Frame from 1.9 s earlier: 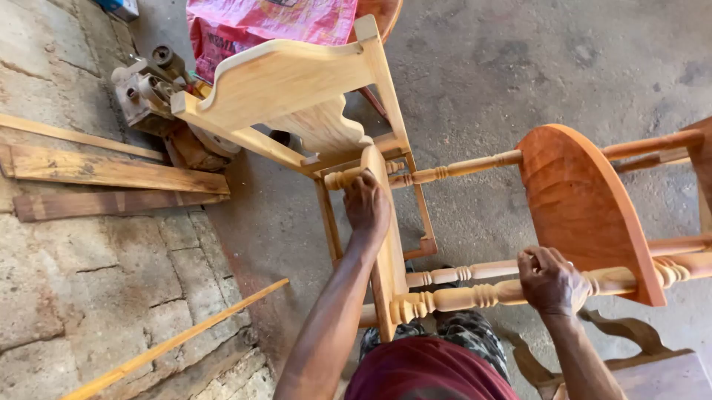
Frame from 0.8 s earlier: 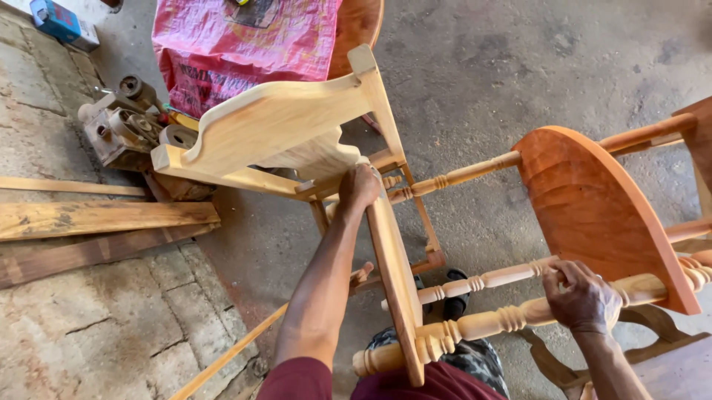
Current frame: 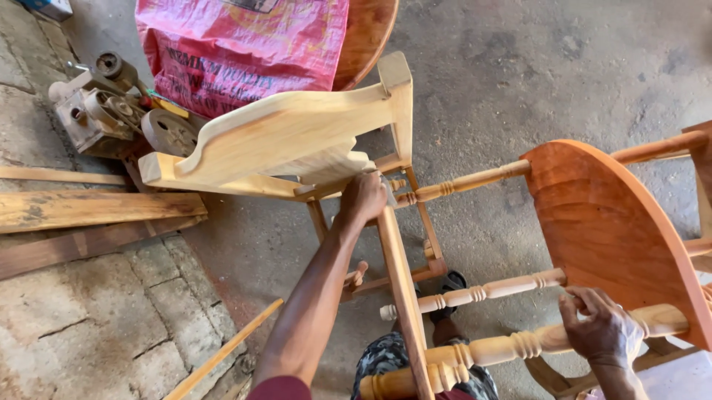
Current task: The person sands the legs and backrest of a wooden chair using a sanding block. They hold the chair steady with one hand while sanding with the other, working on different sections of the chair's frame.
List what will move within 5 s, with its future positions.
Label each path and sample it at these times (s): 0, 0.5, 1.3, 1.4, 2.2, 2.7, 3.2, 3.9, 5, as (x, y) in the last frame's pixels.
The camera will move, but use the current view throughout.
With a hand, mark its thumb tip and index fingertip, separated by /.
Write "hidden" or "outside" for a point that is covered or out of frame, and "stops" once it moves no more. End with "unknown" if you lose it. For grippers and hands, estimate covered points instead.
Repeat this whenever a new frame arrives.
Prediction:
thin grey sanding sheet / scraper: (388, 194) (391, 188) hidden hidden (395, 192) (405, 221) (411, 236) (423, 274) (426, 278)
left hand: (380, 184)/(377, 188) (388, 184)/(385, 186) (386, 194)/(384, 196) (384, 184)/(381, 185) (389, 177)/(385, 183) (395, 204)/(392, 202) (404, 218)/(397, 211) (417, 261)/(403, 241) (424, 261)/(409, 244)
right hand: (566, 295)/(571, 292) (567, 292)/(572, 292) (567, 289)/(574, 286) (566, 290)/(573, 285) (571, 286)/(576, 283) (572, 282)/(578, 280) (574, 282)/(579, 279) (577, 280)/(580, 276) (583, 274)/(587, 272)

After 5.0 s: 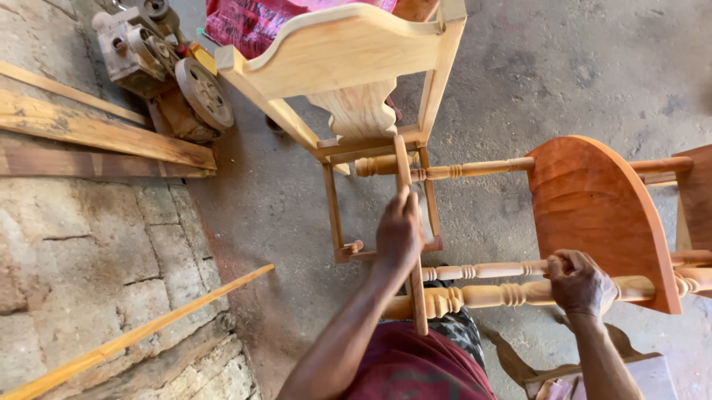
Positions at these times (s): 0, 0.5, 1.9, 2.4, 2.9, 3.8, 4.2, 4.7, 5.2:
thin grey sanding sheet / scraper: (419, 226) (422, 206) (425, 220) (419, 208) (417, 191) (409, 204) (408, 185) (405, 173) (411, 169)
left hand: (421, 210)/(411, 191) (419, 195)/(410, 182) (422, 221)/(417, 201) (423, 211)/(418, 196) (417, 185)/(415, 173) (407, 204)/(407, 193) (404, 182)/(406, 175) (400, 162)/(402, 157) (404, 156)/(406, 153)
right hand: (554, 258)/(557, 258) (553, 259)/(557, 259) (428, 228)/(424, 209) (430, 206)/(431, 189) (427, 193)/(424, 182) (419, 208)/(416, 194) (415, 184)/(410, 173) (407, 169)/(406, 164) (414, 161)/(411, 156)

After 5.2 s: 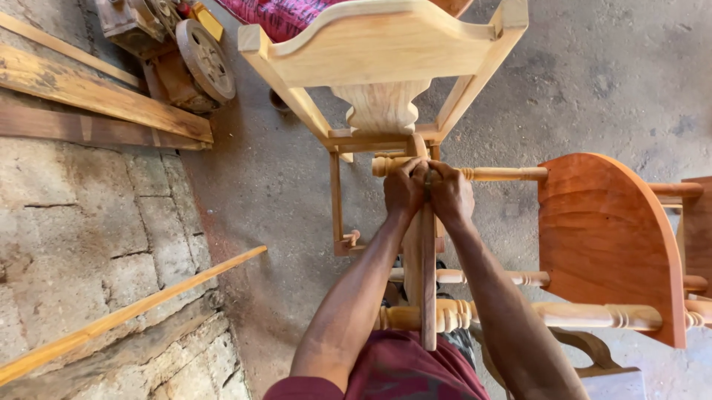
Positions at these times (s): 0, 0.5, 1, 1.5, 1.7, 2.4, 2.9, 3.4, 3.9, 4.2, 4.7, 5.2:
thin grey sanding sheet / scraper: (427, 176) (426, 176) (427, 173) (418, 224) (418, 216) (414, 261) (417, 284) (419, 301) (419, 302) (420, 258) (421, 254) (414, 253)
left hand: (424, 161)/(425, 157) (423, 164)/(423, 159) (426, 162)/(425, 163) (422, 224)/(424, 212) (424, 223)/(424, 211) (407, 274)/(415, 255) (413, 298)/(419, 280) (408, 311)/(421, 298) (410, 317)/(416, 311) (409, 266)/(419, 258) (414, 265)/(421, 255) (408, 263)/(412, 253)
right hand: (433, 168)/(430, 161) (431, 168)/(429, 163) (430, 167)/(429, 162) (431, 235)/(429, 221) (430, 230)/(428, 215) (415, 286)/(424, 259) (419, 310)/(431, 280) (413, 323)/(432, 293) (414, 327)/(431, 301) (417, 282)/(430, 260) (422, 280)/(434, 257) (414, 280)/(428, 257)

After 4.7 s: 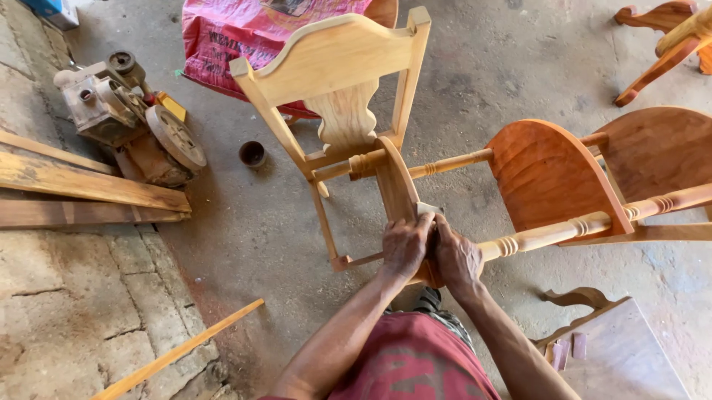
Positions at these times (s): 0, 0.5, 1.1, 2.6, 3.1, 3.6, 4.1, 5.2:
thin grey sanding sheet / scraper: (429, 216) (423, 216) (426, 226) (418, 201) (414, 198) (415, 199) (413, 194) (408, 196)
left hand: (427, 224)/(429, 214) (422, 225)/(422, 217) (424, 236)/(424, 230) (407, 191)/(400, 181) (403, 180)/(398, 173) (405, 181)/(400, 176) (403, 176)/(398, 172) (396, 179)/(390, 174)
right hand: (439, 238)/(440, 216) (432, 240)/(435, 216) (432, 256)/(438, 228) (415, 181)/(417, 186) (411, 181)/(412, 190) (414, 181)/(416, 191) (412, 180)/(413, 191) (408, 177)/(414, 186)

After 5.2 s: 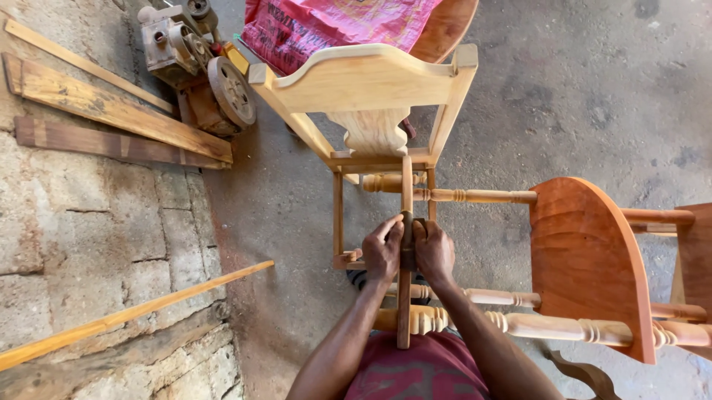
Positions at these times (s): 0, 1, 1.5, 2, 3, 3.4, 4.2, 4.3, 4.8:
thin grey sanding sheet / scraper: (408, 241) (373, 255) (421, 349) (529, 356) outside outside outside outside outside
left hand: (400, 223)/(398, 213) (362, 237)/(364, 227) (431, 357)/(435, 336) (534, 349)/(533, 331) (606, 307)/(604, 292) (572, 275)/(551, 260) (553, 272)/(533, 274) stops
right hand: (416, 221)/(422, 230) (388, 247)/(393, 247) (440, 335)/(437, 336) (596, 382)/(583, 378) outside outside outside outside outside

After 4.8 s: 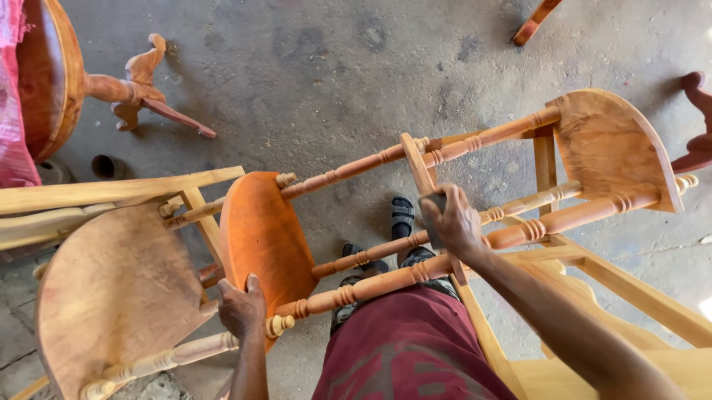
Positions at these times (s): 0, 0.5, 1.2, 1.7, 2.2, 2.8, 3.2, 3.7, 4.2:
thin grey sanding sheet / scraper: (434, 220) (433, 217) (448, 255) (432, 224) (435, 235) (440, 249) (429, 227) (418, 205) (413, 191)
right hand: (426, 200)/(442, 191) (429, 196)/(441, 189) (435, 240)/(450, 218) (429, 198)/(442, 189) (426, 214)/(437, 200) (428, 221)/(440, 215) (415, 202)/(432, 198) (409, 181)/(424, 176) (404, 169)/(420, 170)

